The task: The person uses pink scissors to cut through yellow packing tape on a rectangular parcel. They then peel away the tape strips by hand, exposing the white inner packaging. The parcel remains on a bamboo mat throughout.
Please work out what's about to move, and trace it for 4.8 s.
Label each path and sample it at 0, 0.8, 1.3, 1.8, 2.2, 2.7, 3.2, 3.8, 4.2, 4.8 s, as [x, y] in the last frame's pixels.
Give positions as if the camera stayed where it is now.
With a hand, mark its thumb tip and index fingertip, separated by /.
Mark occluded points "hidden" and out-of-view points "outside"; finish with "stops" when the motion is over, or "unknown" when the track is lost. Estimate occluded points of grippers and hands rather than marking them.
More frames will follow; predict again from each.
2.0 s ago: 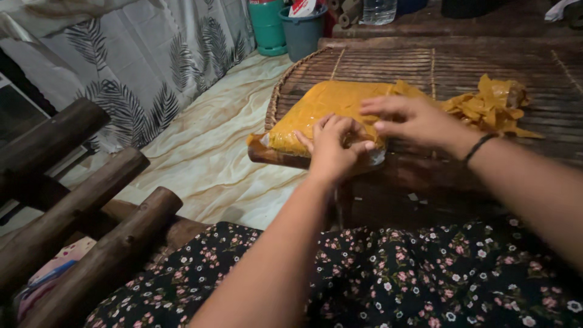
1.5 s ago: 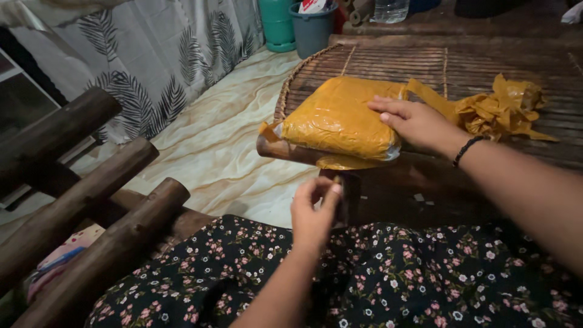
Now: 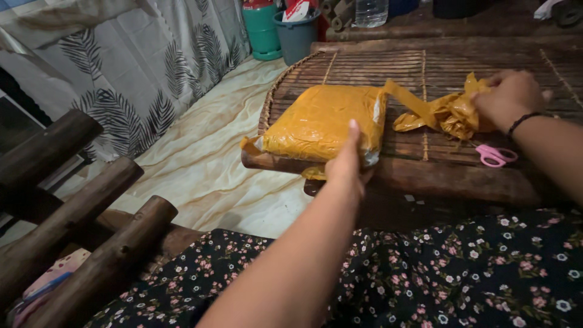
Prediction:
yellow tape-wrapped parcel: [328, 123] [313, 113] [327, 104] [320, 92] [320, 118] [332, 120] [328, 116] [343, 124] stops
crumpled wad of yellow tape: [457, 113] [474, 108] [474, 108] [474, 108] [474, 108] [474, 108] [474, 108] [470, 104] [462, 107] [488, 102]
wide strip of yellow tape: [314, 172] hidden hidden [357, 134] [414, 103] [390, 160] [303, 132] [466, 87] hidden hidden
left hand: [355, 125]/[356, 145] [306, 97]/[327, 117] [303, 92]/[331, 105] [291, 86]/[325, 95] [337, 107]/[349, 117] [350, 136]/[350, 147] [353, 160]/[350, 171] [342, 173]/[327, 173] [339, 172]/[321, 171] [277, 137]/[255, 131]
right hand: [475, 97]/[491, 88] [357, 119]/[333, 135] [321, 160]/[314, 150] [364, 127]/[355, 126] [431, 101]/[422, 99] [381, 135]/[368, 126] [328, 133]/[314, 112] [486, 113]/[475, 99] [462, 124]/[468, 105] [479, 102]/[528, 78]

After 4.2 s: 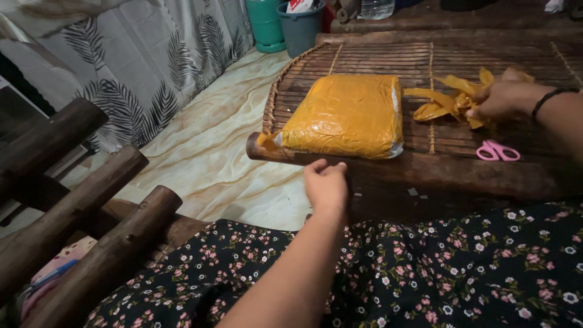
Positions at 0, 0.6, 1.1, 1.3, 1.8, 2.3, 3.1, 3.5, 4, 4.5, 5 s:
yellow tape-wrapped parcel: [346, 117] [346, 117] [351, 115] [350, 117] [349, 117] [349, 116] [357, 109] [353, 113] [356, 114] [353, 118] [350, 116]
crumpled wad of yellow tape: [470, 100] [499, 94] [514, 95] [513, 94] [520, 97] [530, 96] stops
left hand: [342, 164]/[324, 163] [279, 128]/[257, 121] [318, 122]/[305, 116] [324, 121]/[300, 114] [300, 129]/[280, 119] [291, 144]/[288, 147] [310, 160]/[304, 169] [311, 160]/[308, 163] [315, 167]/[312, 172] [284, 159]/[279, 157] [349, 108]/[335, 95]
right hand: [470, 118]/[476, 98] [488, 95]/[540, 71] [516, 133]/[529, 77] [516, 95]/[550, 72] [539, 90]/[550, 86] [475, 70]/[488, 56] [337, 154]/[341, 114] [345, 155]/[344, 117] [359, 152]/[355, 115] [399, 128]/[405, 104] [381, 151]/[393, 118]

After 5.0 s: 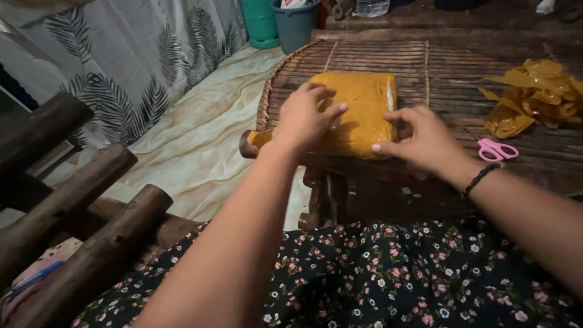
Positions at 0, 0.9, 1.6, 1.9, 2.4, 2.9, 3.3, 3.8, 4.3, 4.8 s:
left hand: [346, 106]/[332, 94] [362, 135]/[339, 99] stops
right hand: [377, 150]/[389, 118] [389, 119]/[394, 119] [398, 88]/[398, 97] [393, 111]/[398, 109] [394, 112]/[400, 116] [394, 119]/[391, 115] [393, 121]/[391, 113] [392, 121]/[394, 115] [392, 120]/[392, 111] [391, 121]/[389, 109]

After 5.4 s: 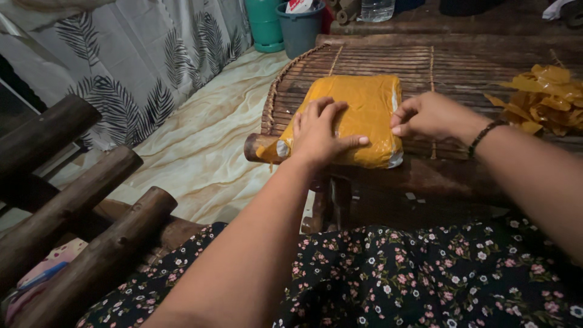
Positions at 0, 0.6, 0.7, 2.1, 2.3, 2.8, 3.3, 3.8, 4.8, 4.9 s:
left hand: [367, 144]/[342, 105] [367, 144]/[343, 105] [367, 143]/[342, 104] [366, 143]/[340, 103] [366, 141]/[339, 105] [368, 144]/[336, 103] [343, 132]/[328, 100] [349, 137]/[322, 99] [319, 113]/[320, 107] [319, 113]/[317, 107]
right hand: [398, 133]/[398, 129] [397, 133]/[396, 124] [396, 125]/[395, 120] [380, 123]/[386, 129] [394, 99]/[398, 101] [374, 114]/[381, 115] [340, 141]/[348, 135] [338, 164]/[348, 137] [333, 171]/[351, 126] [335, 172]/[349, 127]

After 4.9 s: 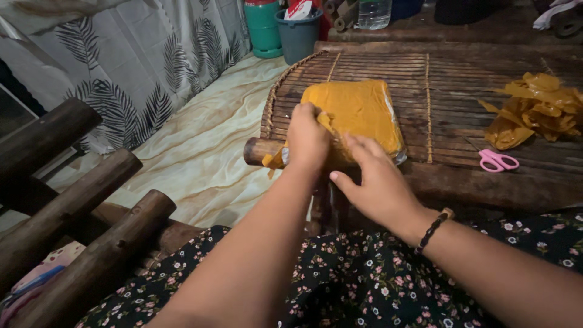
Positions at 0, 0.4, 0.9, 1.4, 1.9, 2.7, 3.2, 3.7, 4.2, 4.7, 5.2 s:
yellow tape-wrapped parcel: [346, 122] [340, 121] [345, 118] [341, 121] [341, 121] [341, 121] [341, 121] [341, 121] [342, 109] [290, 113] [340, 129]
long narrow strip of yellow tape: [325, 122] [277, 126] [286, 155] [291, 202] [315, 207] [334, 194] [336, 192] [359, 252] [369, 245] [356, 169] [388, 153]
left hand: [319, 118]/[318, 113] [296, 123]/[297, 122] [262, 179]/[267, 179] [286, 238]/[289, 241] [330, 248]/[329, 237] [355, 261]/[351, 239] [353, 266]/[351, 255] [318, 158]/[315, 144] [355, 144]/[339, 95] [260, 125]/[284, 119] [295, 138]/[328, 145]
right hand: [335, 176]/[349, 132] [369, 163]/[368, 128] [382, 144]/[384, 123] [338, 182]/[335, 151] [315, 192]/[311, 195] [332, 205]/[329, 195] [333, 203]/[330, 195] [335, 205]/[330, 200] [345, 196]/[336, 190] [362, 141]/[352, 144] [406, 138]/[405, 137]

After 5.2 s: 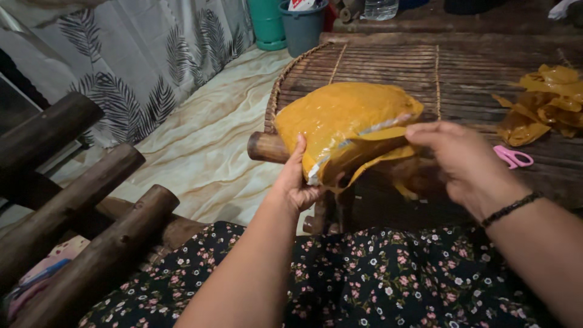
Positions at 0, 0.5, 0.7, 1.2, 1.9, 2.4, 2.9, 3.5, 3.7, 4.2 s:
long narrow strip of yellow tape: [394, 150] [395, 156] [393, 160] [387, 161] [398, 146] [407, 136] [410, 150] [426, 122] [414, 123] [347, 102]
left hand: [298, 134]/[332, 142] [293, 126]/[331, 136] [289, 140]/[341, 155] [319, 165]/[326, 187] [291, 193]/[293, 221] [331, 136]/[317, 145] [377, 195]/[397, 185] [364, 238]/[378, 225] [370, 137]/[350, 117] [332, 93]/[327, 96]
right hand: [412, 135]/[411, 134] [408, 140]/[405, 141] [404, 143]/[401, 143] [401, 147]/[396, 146] [415, 125]/[410, 129] [416, 130]/[413, 114] [423, 130]/[412, 122] [443, 95]/[434, 91] [429, 98]/[418, 90] [402, 100]/[393, 86]

